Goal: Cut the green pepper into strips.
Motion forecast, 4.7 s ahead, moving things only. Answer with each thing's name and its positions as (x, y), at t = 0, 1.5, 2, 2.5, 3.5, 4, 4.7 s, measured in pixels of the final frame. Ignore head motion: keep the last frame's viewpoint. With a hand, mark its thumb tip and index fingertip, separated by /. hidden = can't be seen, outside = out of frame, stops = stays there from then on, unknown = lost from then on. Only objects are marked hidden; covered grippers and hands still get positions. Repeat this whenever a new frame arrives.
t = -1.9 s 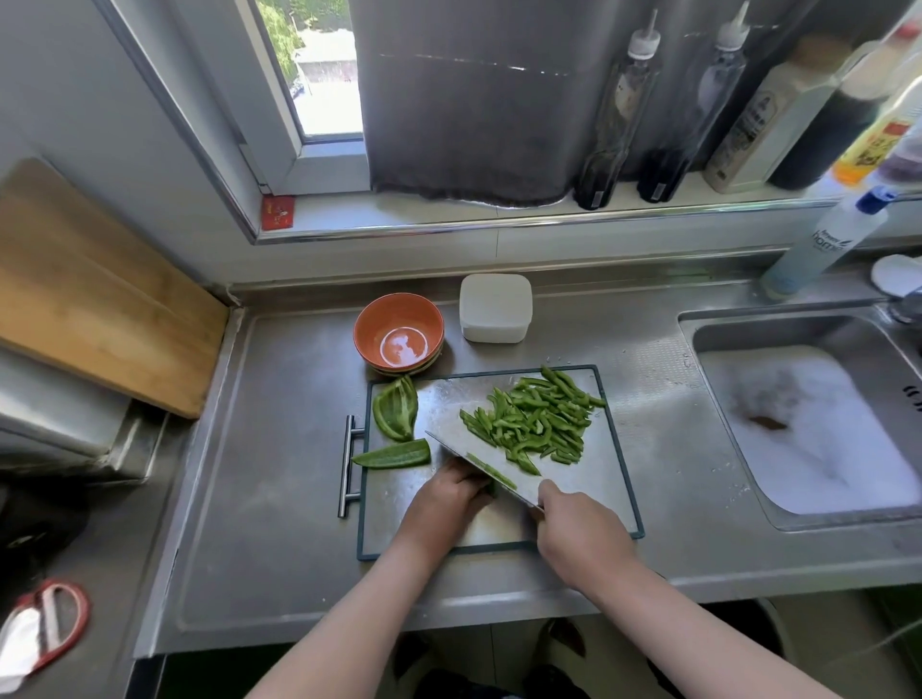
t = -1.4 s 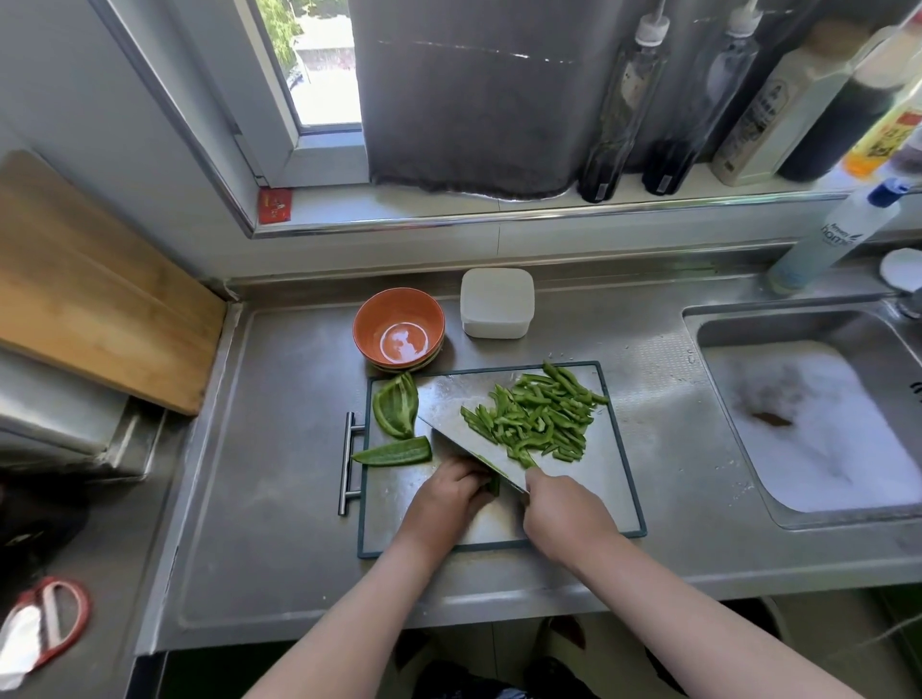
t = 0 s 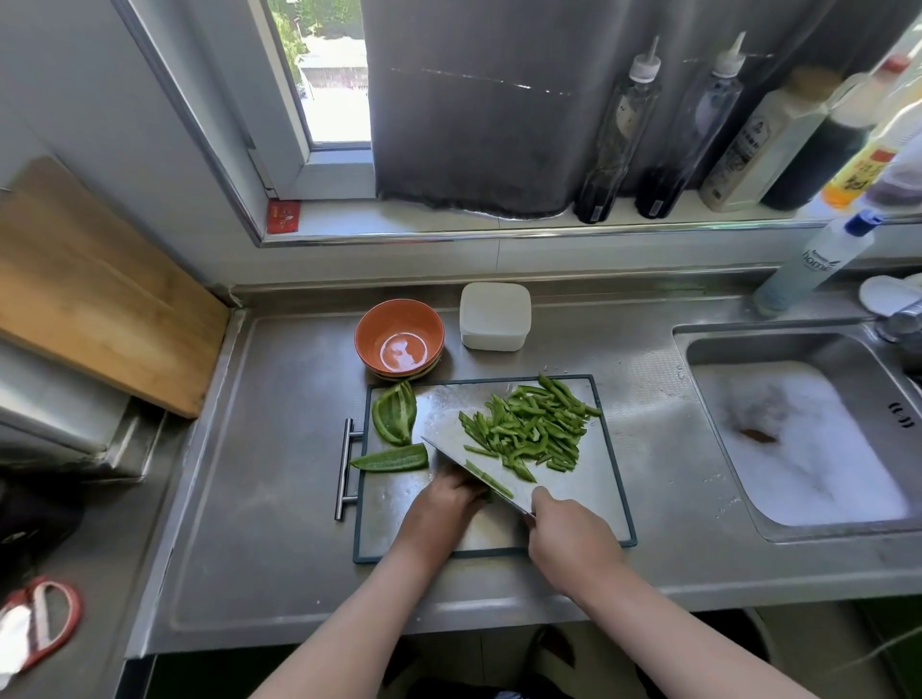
steel cleaver: (477, 471) (463, 450) (473, 468) (466, 456) (465, 432) (475, 468) (479, 469)
right hand: (549, 521)/(540, 515) (529, 497)/(520, 494) (544, 520)/(537, 514) (533, 512)/(525, 511) (528, 478)/(520, 478) (542, 516)/(537, 511) (547, 515)/(540, 515)

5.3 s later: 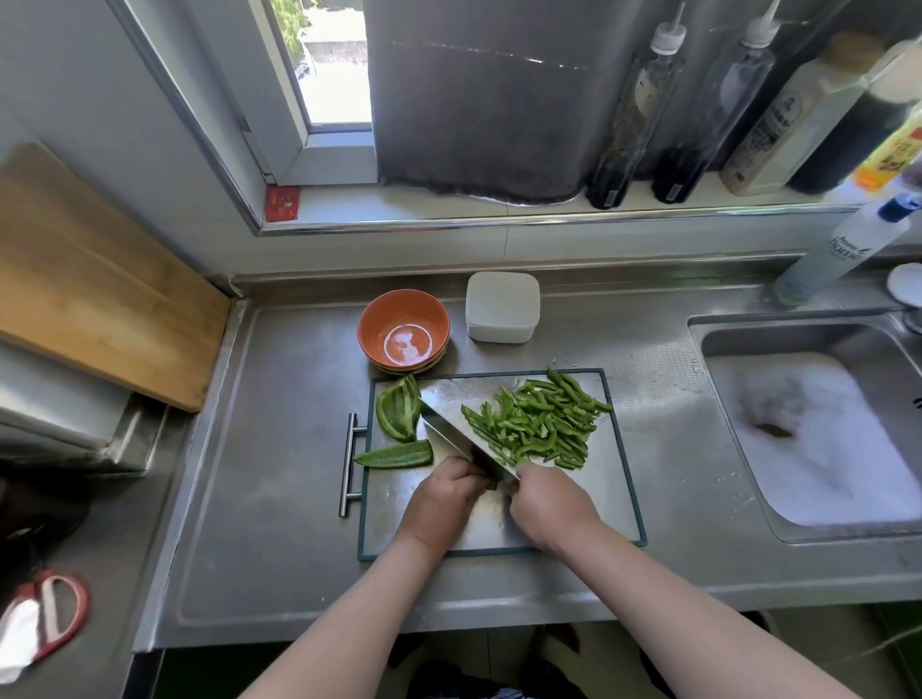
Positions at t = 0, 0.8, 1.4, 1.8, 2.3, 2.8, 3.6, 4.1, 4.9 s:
steel cleaver: (465, 441) (471, 461) (480, 465) (473, 454) (469, 439) (468, 453) (476, 454) (478, 435) (471, 455)
right hand: (529, 489)/(518, 489) (537, 512)/(534, 511) (539, 512)/(538, 516) (533, 508)/(527, 509) (535, 488)/(526, 485) (527, 498)/(524, 501) (531, 509)/(524, 511) (516, 483)/(516, 488) (523, 502)/(523, 511)

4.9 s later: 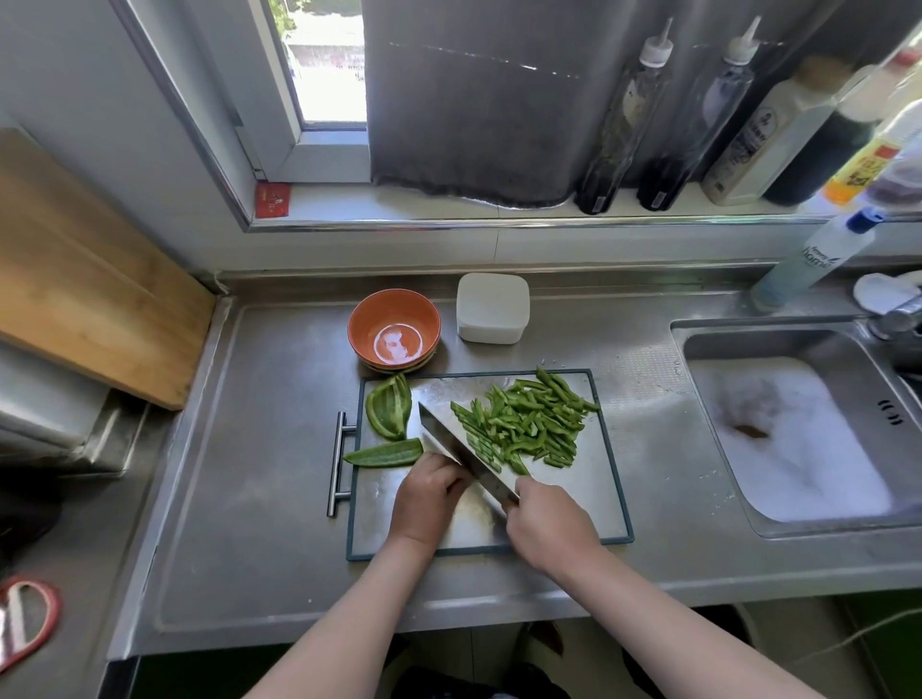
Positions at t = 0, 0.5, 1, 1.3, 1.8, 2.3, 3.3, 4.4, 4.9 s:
steel cleaver: (464, 453) (465, 456) (462, 447) (466, 432) (505, 436) (534, 446) (460, 431) (473, 445) (472, 442)
long tapered green pepper piece: (386, 454) (386, 454) (386, 454) (386, 454) (386, 454) (386, 454) (407, 455) (445, 477) (457, 488)
left hand: (466, 488)/(465, 484) (466, 491)/(466, 486) (467, 484)/(466, 482) (468, 473)/(471, 472) (386, 403)/(406, 404) (481, 423)/(518, 407) (387, 439)/(408, 440) (427, 484)/(450, 465) (437, 499)/(453, 479)
right hand: (515, 499)/(514, 507) (517, 500)/(516, 509) (511, 494)/(512, 502) (512, 468)/(522, 482) (586, 448)/(575, 436) (595, 448)/(580, 440) (496, 466)/(502, 475) (505, 482)/(508, 490) (510, 475)/(517, 491)

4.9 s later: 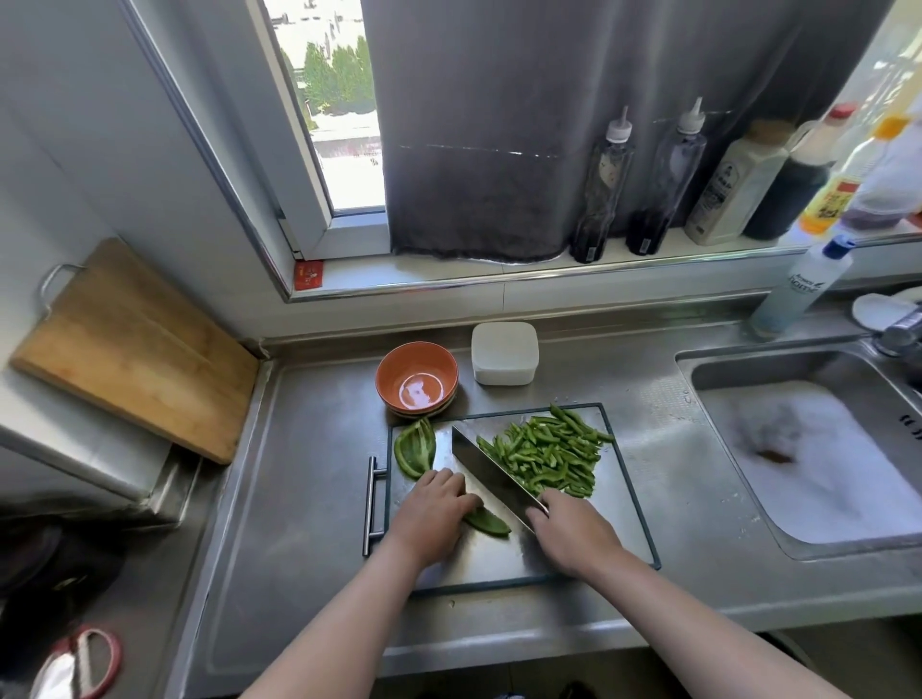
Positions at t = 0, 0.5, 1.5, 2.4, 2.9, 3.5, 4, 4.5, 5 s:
steel cleaver: (493, 474) (485, 474) (482, 498) (480, 488) (478, 500) (481, 501) (477, 489) (475, 493) (477, 505)
long tapered green pepper piece: (483, 519) (485, 517) (447, 503) (447, 502) (446, 504) (446, 503) (447, 502) (446, 504) (444, 510)
left hand: (465, 532)/(479, 513) (479, 537)/(488, 531) (488, 552)/(504, 525) (490, 532)/(500, 519) (487, 549)/(502, 520) (489, 551)/(504, 526) (489, 529)/(499, 524) (487, 533)/(495, 524) (485, 545)/(498, 516)
right hand: (531, 503)/(538, 518) (531, 500)/(532, 510) (544, 544)/(545, 546) (530, 518)/(533, 529) (540, 539)/(534, 537) (545, 546)/(544, 550) (532, 532)/(531, 538) (535, 528)/(532, 533) (540, 545)/(542, 549)

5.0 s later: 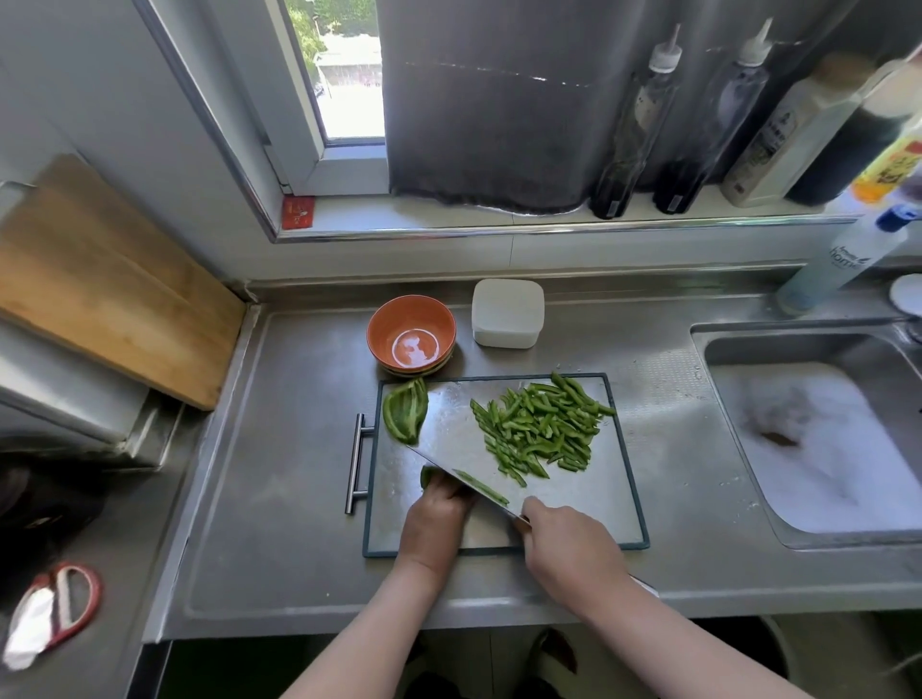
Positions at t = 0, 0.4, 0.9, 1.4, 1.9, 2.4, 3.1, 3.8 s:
steel cleaver: (465, 474) (471, 474) (466, 462) (465, 462) (469, 468) (453, 477) (457, 473) (445, 458)
long tapered green pepper piece: (431, 476) (431, 474) (432, 471) (431, 469) (468, 486) hidden hidden hidden
left hand: (472, 512)/(487, 485) (474, 508)/(488, 486) (475, 502)/(483, 491) (469, 495)/(470, 494) (461, 503)/(465, 495) (462, 519)/(479, 476) (459, 508)/(473, 489) (459, 496)/(465, 496)
right hand: (528, 521)/(530, 524) (534, 521)/(535, 525) (527, 510)/(526, 512) (529, 497)/(524, 507) (543, 501)/(533, 504) (520, 513)/(524, 514) (519, 508)/(518, 512) (516, 496)/(509, 504)

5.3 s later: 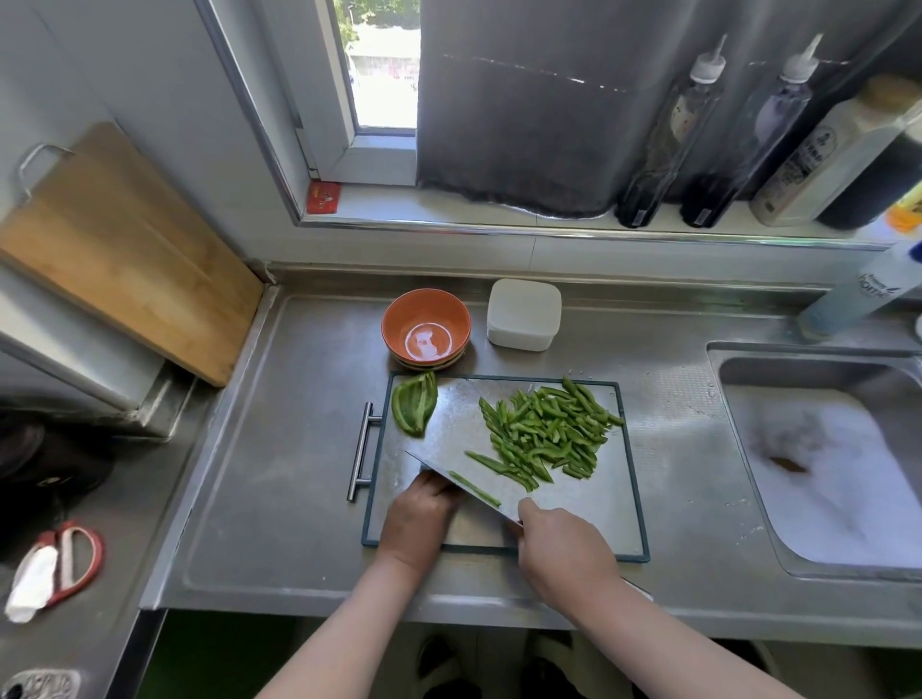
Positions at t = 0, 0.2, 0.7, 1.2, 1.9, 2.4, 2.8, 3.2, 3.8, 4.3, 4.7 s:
steel cleaver: (461, 478) (457, 478) (435, 454) (445, 461) (460, 485) (464, 478) (446, 461) (426, 453) (439, 474) (453, 481) (435, 459)
left hand: (461, 517)/(475, 490) (460, 510)/(473, 490) (461, 496)/(465, 496) (456, 501)/(465, 493) (455, 514)/(474, 490) (456, 499)/(465, 495) (455, 499)/(463, 494) (458, 500)/(464, 497) (454, 513)/(465, 491) (452, 509)/(464, 493) (456, 495)/(461, 496)
right hand: (534, 526)/(529, 528) (528, 522)/(522, 523) (499, 499)/(495, 503) (500, 500)/(503, 506) (526, 524)/(528, 529) (531, 521)/(528, 526) (514, 508)/(507, 512) (494, 501)/(485, 502) (508, 511)/(510, 513) (515, 522)/(515, 525) (501, 503)/(493, 506)

